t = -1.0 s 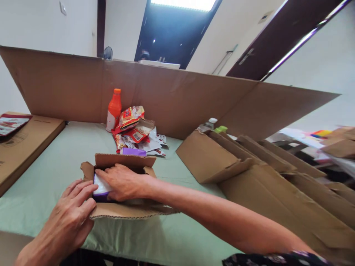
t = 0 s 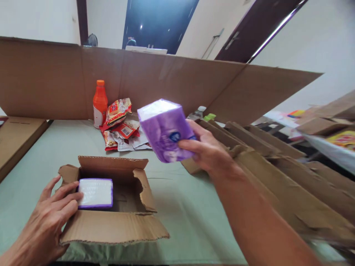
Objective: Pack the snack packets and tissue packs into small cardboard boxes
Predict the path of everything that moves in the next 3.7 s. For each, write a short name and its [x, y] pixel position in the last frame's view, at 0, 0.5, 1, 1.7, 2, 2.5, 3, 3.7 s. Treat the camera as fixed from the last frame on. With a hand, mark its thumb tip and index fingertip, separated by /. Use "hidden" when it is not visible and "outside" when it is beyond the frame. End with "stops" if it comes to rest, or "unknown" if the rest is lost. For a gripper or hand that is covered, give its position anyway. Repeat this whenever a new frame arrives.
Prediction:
small cardboard box with taped flaps: [111, 201] [107, 221] [107, 221] [113, 202] [115, 199] [112, 195] [112, 196] [117, 193]
purple tissue pack: [165, 131] [115, 196] [97, 162] [140, 182] [130, 186] [128, 191] [130, 191] hidden
left hand: [69, 225]/[82, 213] [59, 247]/[68, 201] [80, 197]/[77, 150] [111, 218]/[91, 204] [106, 221]/[87, 209] [84, 218]/[87, 210] [68, 210]/[70, 183] [84, 194]/[84, 171]
right hand: [172, 141]/[166, 122] [131, 183]/[114, 167] [201, 142]/[116, 152] [147, 194]/[136, 166] [140, 195]/[132, 179] [146, 188]/[145, 193] [168, 181]/[154, 175] [145, 228]/[129, 185]

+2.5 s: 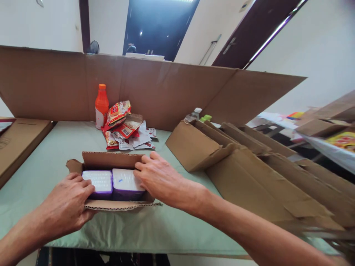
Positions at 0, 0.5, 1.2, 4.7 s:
small cardboard box with taped flaps: [114, 186] [114, 185] [118, 183] [34, 113]
small plain cardboard box: [193, 146] [193, 146] [193, 146] [124, 177]
red and gold snack bag: [118, 113] [118, 113] [118, 113] [120, 105]
left hand: [88, 205]/[91, 200] [75, 196]/[78, 171] [88, 185]/[89, 164] [89, 191]/[100, 191]
right hand: [145, 180]/[143, 186] [163, 172]/[151, 167] [142, 214]/[129, 177] [124, 109]/[124, 110]

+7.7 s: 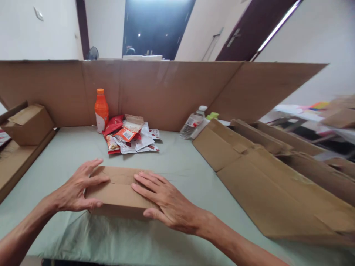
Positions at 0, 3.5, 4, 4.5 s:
orange and white nut packet: [129, 129] [129, 129] [126, 126] [164, 126]
right hand: [141, 213]/[131, 186] [141, 130]/[132, 122] [136, 125]/[135, 128] [175, 115]/[169, 118]

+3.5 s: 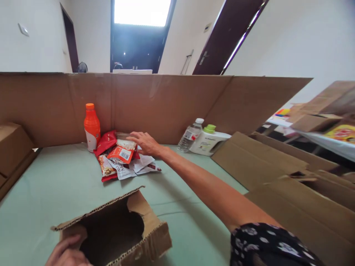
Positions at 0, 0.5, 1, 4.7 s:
orange and white nut packet: [123, 151] [121, 148] [230, 218] outside
right hand: [138, 150]/[127, 141] [132, 144]/[131, 148] [207, 155]/[194, 156] [171, 203]/[161, 197]

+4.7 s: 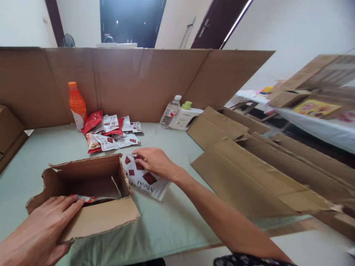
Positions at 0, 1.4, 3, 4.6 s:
white pouch with maroon squares: hidden [89, 169] [95, 194] [95, 194]
white pouch with maroon squares: hidden hidden [118, 115] [92, 184]
white pouch with maroon squares: hidden hidden [113, 145] [159, 130]
right hand: [140, 163]/[134, 161] [92, 167]/[78, 173] [132, 121]/[123, 123] [160, 138]/[154, 137]

